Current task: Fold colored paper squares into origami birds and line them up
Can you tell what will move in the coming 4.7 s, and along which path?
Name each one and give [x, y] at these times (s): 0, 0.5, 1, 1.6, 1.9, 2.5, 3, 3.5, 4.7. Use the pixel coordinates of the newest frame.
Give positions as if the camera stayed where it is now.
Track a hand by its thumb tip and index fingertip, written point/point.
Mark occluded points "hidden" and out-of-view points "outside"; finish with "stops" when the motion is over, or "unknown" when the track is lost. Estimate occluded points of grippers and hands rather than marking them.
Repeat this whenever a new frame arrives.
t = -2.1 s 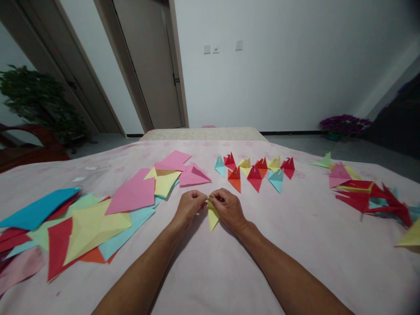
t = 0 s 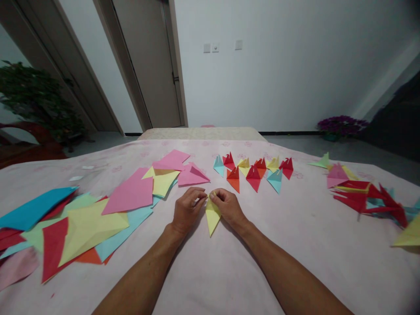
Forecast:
left hand: [205, 198]/[208, 198] [204, 197]/[207, 197] [206, 197]/[206, 198] [205, 197]/[206, 192] [205, 197]/[206, 191] [206, 195]/[204, 194] [209, 196]/[203, 193] [206, 198]/[201, 189] [208, 198]/[207, 191]

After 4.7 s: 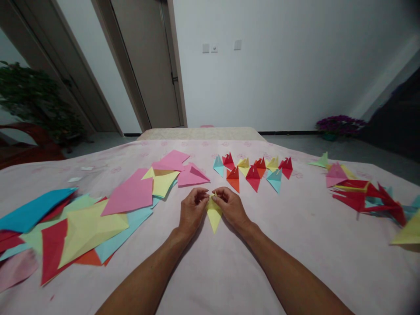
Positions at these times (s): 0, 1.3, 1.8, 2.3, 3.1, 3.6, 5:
left hand: [208, 198]/[207, 192] [207, 200]/[210, 200] [206, 200]/[209, 200] [207, 200]/[211, 200] [207, 199]/[208, 199] [206, 198]/[205, 199] [206, 201]/[204, 197]
right hand: [212, 197]/[213, 194] [213, 197]/[214, 199] [212, 197]/[213, 200] [212, 197]/[213, 200] [212, 197]/[213, 200] [211, 198]/[213, 201] [214, 217]/[208, 191]

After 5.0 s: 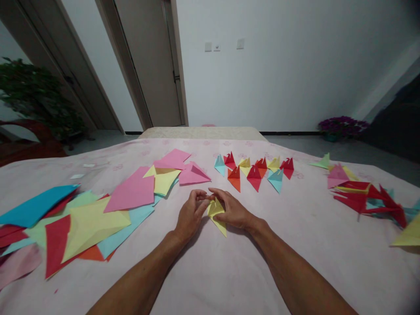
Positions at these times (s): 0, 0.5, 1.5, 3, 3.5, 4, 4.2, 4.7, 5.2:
yellow origami bird: [217, 214] [218, 213] [217, 216] [298, 189] [293, 185] [293, 185] [295, 185] stops
left hand: [208, 200]/[206, 196] [213, 210]/[213, 200] unknown
right hand: [215, 216]/[210, 190] [217, 222]/[210, 190] [222, 213]/[219, 210] [298, 184]/[296, 182] [293, 179]/[294, 175] [295, 186]/[294, 184] [301, 188]/[296, 184] [298, 195]/[285, 189] [243, 229]/[238, 219]

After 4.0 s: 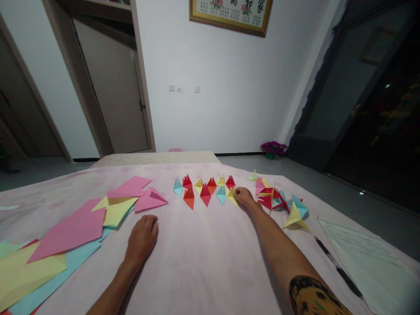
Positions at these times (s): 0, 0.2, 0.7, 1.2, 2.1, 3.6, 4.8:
light blue creased paper square: hidden hidden hidden hidden hidden [121, 231] [152, 242]
yellow creased paper square: [115, 209] [115, 209] [115, 209] [115, 209] [115, 209] hidden [143, 229]
left hand: [155, 223]/[157, 220] [155, 223]/[157, 220] [155, 223]/[157, 220] [154, 223]/[157, 220] [154, 227]/[158, 223] [103, 219]/[109, 218] [134, 234]/[137, 237]
right hand: [235, 196]/[234, 195] [237, 197]/[234, 195] [228, 202]/[221, 199] [188, 240]/[185, 231] [188, 238]/[185, 232] [189, 236]/[185, 229] [181, 244]/[183, 218]

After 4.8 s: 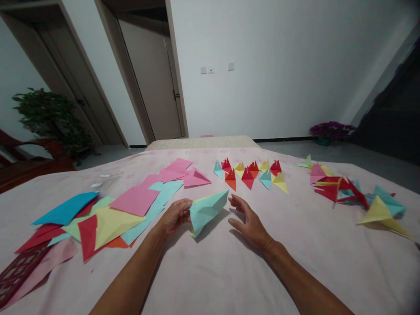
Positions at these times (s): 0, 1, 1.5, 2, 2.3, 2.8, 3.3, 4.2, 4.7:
light blue creased paper square: [208, 213] [211, 226] [211, 242] [225, 198] [228, 194] [219, 200] [215, 224] [210, 222] [211, 219]
yellow creased paper square: [199, 201] [208, 212] [211, 218] [164, 185] [153, 190] stops
left hand: [193, 203]/[194, 207] [198, 212]/[195, 219] [201, 209]/[200, 216] [149, 192]/[150, 193] [136, 196]/[121, 191] [205, 213]/[209, 199] [200, 220]/[211, 212] [204, 208]/[206, 206] [193, 211]/[192, 195]
right hand: [232, 219]/[232, 197] [235, 217]/[230, 212] [235, 224]/[227, 213] [239, 205]/[241, 204] [241, 203]/[246, 193] [235, 210]/[232, 197] [241, 216]/[234, 200] [234, 209]/[234, 198] [242, 224]/[226, 203]

